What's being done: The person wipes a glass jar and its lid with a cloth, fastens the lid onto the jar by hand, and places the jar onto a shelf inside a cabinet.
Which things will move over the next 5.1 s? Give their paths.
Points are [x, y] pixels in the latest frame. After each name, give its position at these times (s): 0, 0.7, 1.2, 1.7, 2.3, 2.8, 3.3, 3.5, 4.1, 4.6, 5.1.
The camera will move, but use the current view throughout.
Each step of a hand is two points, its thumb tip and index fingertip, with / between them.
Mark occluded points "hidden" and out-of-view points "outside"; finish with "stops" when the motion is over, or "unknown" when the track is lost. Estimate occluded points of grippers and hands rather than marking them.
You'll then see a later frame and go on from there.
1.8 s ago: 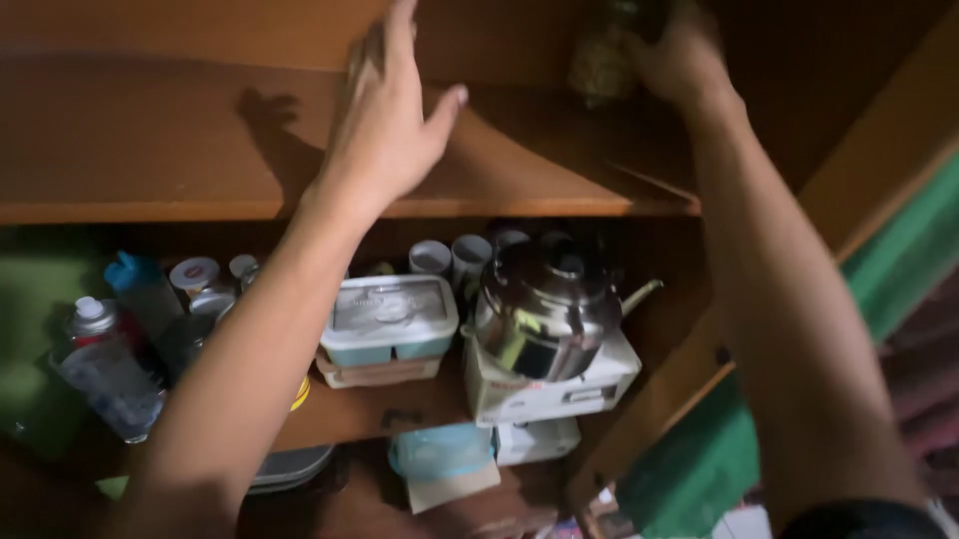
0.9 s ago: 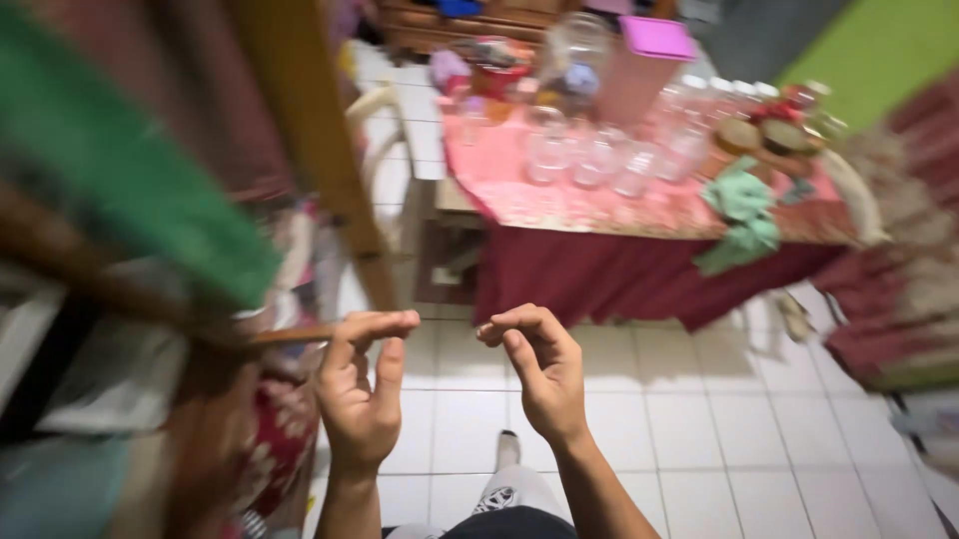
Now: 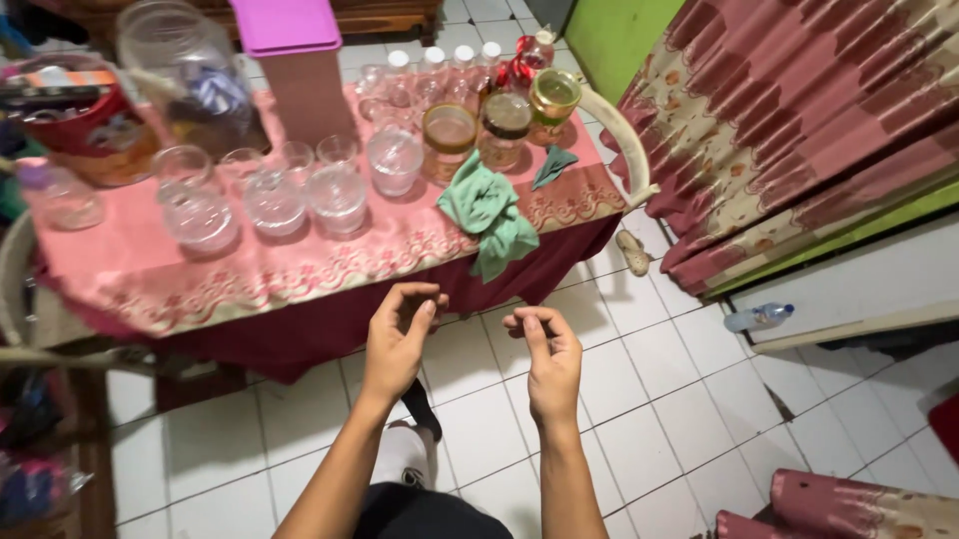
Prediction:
glass jar with green band: [550, 108] [550, 108] [550, 108] [550, 108] [550, 108] [550, 108] [550, 108] [550, 108] [550, 108] [717, 114] [734, 125]
clear lid with gold rim: [556, 88] [556, 88] [556, 88] [556, 88] [556, 88] [556, 88] [556, 88] [556, 88] [556, 88] [723, 103] [751, 117]
left hand: [432, 303]/[437, 292] [591, 195]/[590, 188] [632, 173]/[630, 167] [611, 188]/[607, 183] [528, 180]/[524, 174] [446, 182]/[445, 178] [451, 177]/[452, 174] [484, 175]/[485, 171] [582, 164]/[584, 160] [612, 170]/[609, 168] [686, 174]/[680, 164]
right hand: [529, 316]/[515, 314] [675, 210]/[666, 205] [706, 160]/[695, 159] [668, 161]/[657, 164] [592, 165]/[581, 170] [529, 160]/[519, 165] [535, 156]/[525, 161] [562, 166]/[550, 169] [671, 181]/[713, 159] [650, 179]/[693, 140] [687, 179]/[721, 151]

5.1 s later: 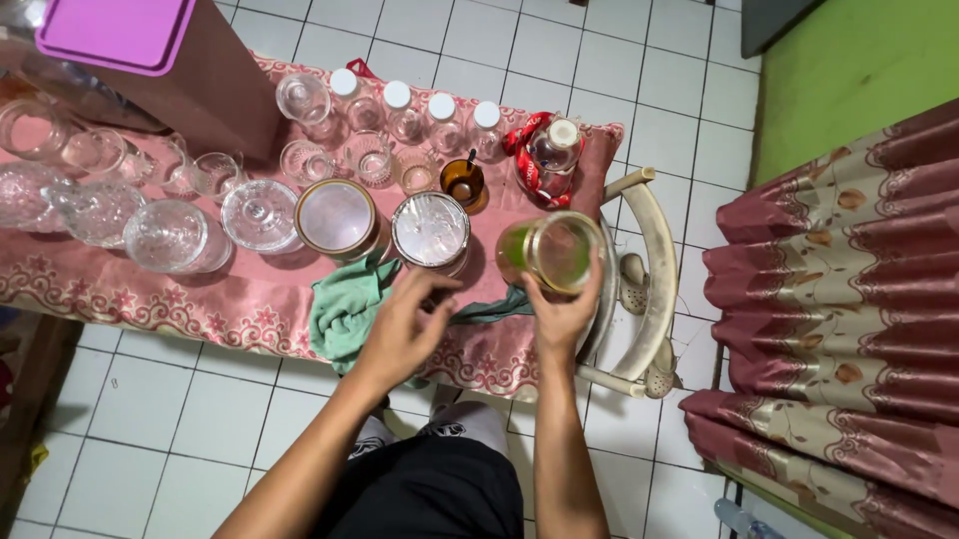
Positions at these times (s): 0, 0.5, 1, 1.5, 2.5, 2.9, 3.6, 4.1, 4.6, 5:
glass jar with green band: [539, 253] [530, 312] [516, 330] [469, 342] [429, 429] [269, 359] [251, 310] [242, 313] stops
clear lid with gold rim: [565, 252] [555, 304] [538, 321] [486, 330] [511, 397] [472, 346] [423, 357] [417, 339] [391, 365] [339, 363]
left hand: [452, 306]/[454, 284] [529, 365]/[508, 263] [511, 376]/[498, 288] [460, 399]/[450, 300] [392, 482]/[449, 369] [293, 413]/[231, 317] [300, 325]/[193, 298] [252, 382]/[156, 347] [313, 391]/[320, 351] [279, 381]/[285, 347]
right hand: [522, 277]/[592, 243] [531, 370]/[573, 281] [512, 368]/[548, 309] [508, 379]/[532, 291] [493, 493]/[478, 390] [441, 452]/[449, 331] [388, 454]/[403, 339] [413, 386]/[407, 338] [436, 326]/[397, 347] [484, 309]/[495, 290]

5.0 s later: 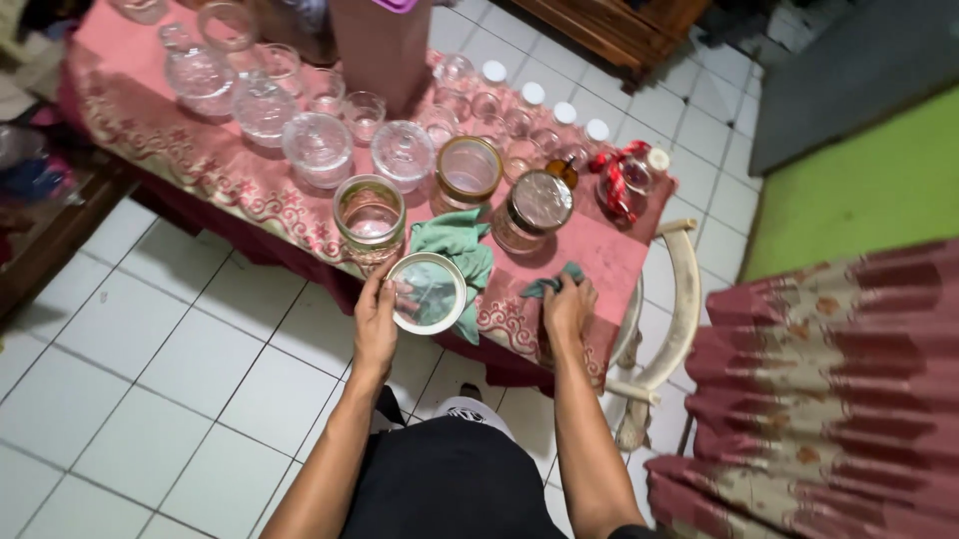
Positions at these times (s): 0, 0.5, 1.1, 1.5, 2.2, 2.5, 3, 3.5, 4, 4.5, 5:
clear lid with gold rim: [424, 293] [418, 304] [405, 302] [386, 302] [396, 303] [386, 295] [373, 298] [362, 297] [352, 290] [402, 324] [379, 316]
small dark teal cloth: [554, 281] [423, 290] [399, 299] [405, 301] [430, 313] [376, 292] [356, 279] [378, 269] [343, 302] [376, 288] [504, 284]
left hand: [390, 282]/[396, 258] [391, 307]/[385, 278] [374, 305]/[367, 275] [345, 304]/[344, 276] [355, 298]/[391, 305] [353, 305]/[366, 300] [373, 315]/[385, 313] [335, 313]/[351, 312] [307, 315]/[315, 303] [355, 320]/[369, 315] [334, 315]/[348, 311]
right hand: [547, 287]/[560, 273] [425, 316]/[425, 280] [413, 319]/[386, 292] [440, 315]/[419, 298] [421, 316]/[414, 290] [386, 363]/[369, 324] [381, 335]/[362, 297] [398, 323]/[379, 280] [386, 356]/[351, 335] [406, 302]/[388, 276] [516, 275]/[507, 264]

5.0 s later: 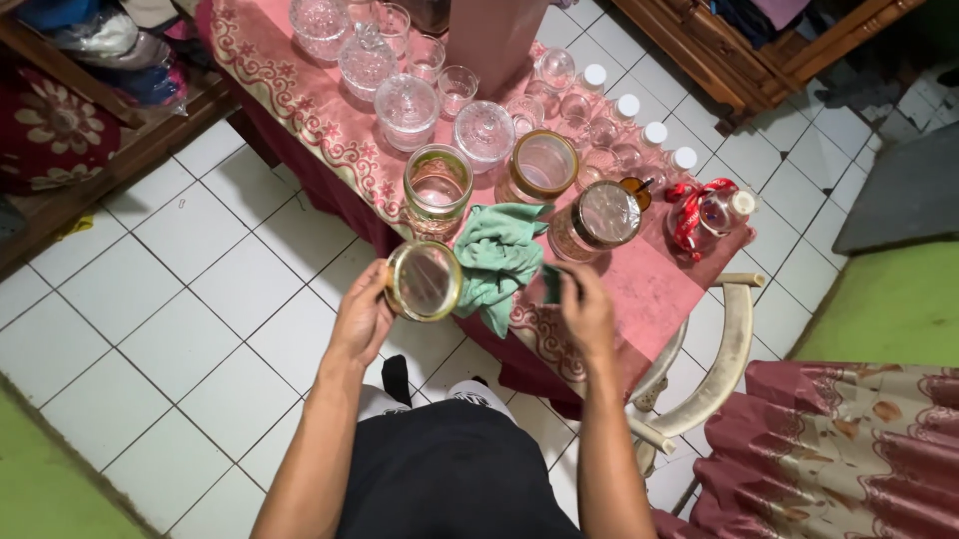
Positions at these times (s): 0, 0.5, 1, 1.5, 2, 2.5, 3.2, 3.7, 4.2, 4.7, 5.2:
clear lid with gold rim: [424, 280] [415, 270] [424, 265] [442, 275] [440, 267] [443, 254] [430, 251] [452, 259] [456, 253] [450, 265] [480, 256]
small dark teal cloth: [551, 283] [616, 305] stops
light green cloth: [498, 260] [489, 260] [477, 261] [482, 263] [488, 262] [487, 262] [477, 262] [489, 258] [489, 272] [484, 260] [503, 272]
left hand: [383, 267]/[397, 267] [381, 259]/[394, 262] [411, 258]/[424, 266] [440, 274]/[448, 283] [426, 262]/[441, 266] [414, 249]/[428, 248] [399, 242]/[415, 235] [406, 245]/[422, 244] [422, 247]/[439, 236] [424, 256]/[438, 225] [445, 266]/[452, 225]
right hand: [565, 278]/[558, 266] [517, 240]/[537, 235] [518, 266]/[518, 257] [471, 251]/[464, 229] [464, 268]/[466, 237] [446, 297]/[445, 259] [455, 316]/[441, 297] [495, 260]/[496, 233] [480, 282]/[481, 248] [447, 300]/[449, 252] [452, 300]/[471, 292]

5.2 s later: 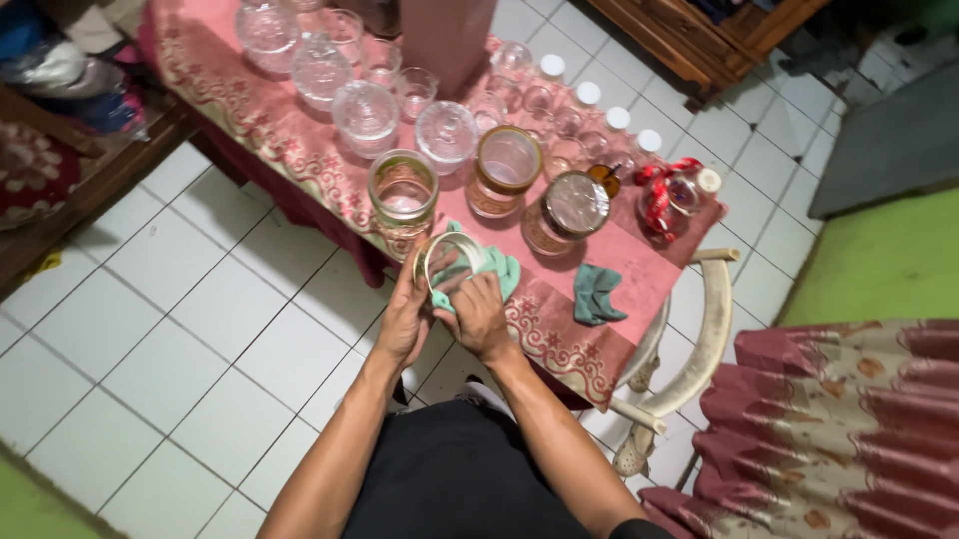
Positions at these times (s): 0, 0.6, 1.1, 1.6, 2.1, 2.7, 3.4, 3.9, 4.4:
glass jar with green band: [403, 199] [403, 199] [403, 199] [403, 199] [403, 199] [401, 189] [402, 189] [441, 221] [479, 258]
clear lid with gold rim: [450, 266] [451, 257] [570, 283] [657, 268] stops
small dark teal cloth: [598, 295] [598, 295] [598, 295] [598, 295] [594, 288] [528, 272] [621, 323] [627, 308] [496, 262]
light green cloth: [482, 275] [474, 278] [490, 282] [490, 282] [490, 282] [490, 282] [561, 318] [613, 312] [613, 312]
left hand: [420, 277]/[425, 235] [443, 269]/[406, 222] [553, 334]/[559, 247] [533, 307]/[515, 231] [459, 261]/[439, 217] [416, 213]/[414, 199] [418, 207]/[415, 197] [423, 211]/[420, 198] [464, 255]/[460, 246]
right hand: [432, 311]/[451, 300] [514, 275]/[522, 264] [558, 294]/[554, 286] [660, 280]/[670, 277] [594, 298]/[615, 296] [498, 287]/[528, 270] [607, 332]/[628, 307] [621, 308]/[630, 301] [516, 264]/[520, 245]

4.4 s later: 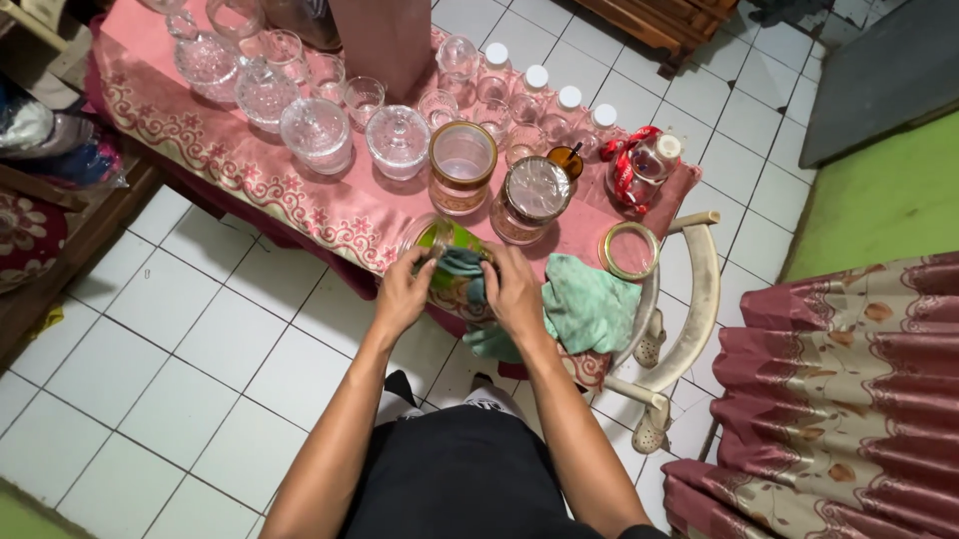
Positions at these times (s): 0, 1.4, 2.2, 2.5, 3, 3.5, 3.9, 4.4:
small dark teal cloth: [462, 265] [458, 258] [476, 244] [462, 252] [469, 236] [463, 243] [478, 243] [469, 230]
left hand: [434, 261]/[430, 251] [426, 265]/[432, 251] [441, 269]/[440, 250] [420, 245]/[431, 250] [436, 263]/[443, 248] [428, 262]/[430, 247] [425, 257]/[438, 258] [445, 267]/[454, 262]
right hand: [484, 265]/[486, 245] [456, 293]/[451, 258] [471, 276]/[489, 245] [459, 296]/[457, 259] [450, 259]/[463, 224] [430, 303]/[445, 256] [466, 275]/[475, 241] [456, 251]/[457, 214]

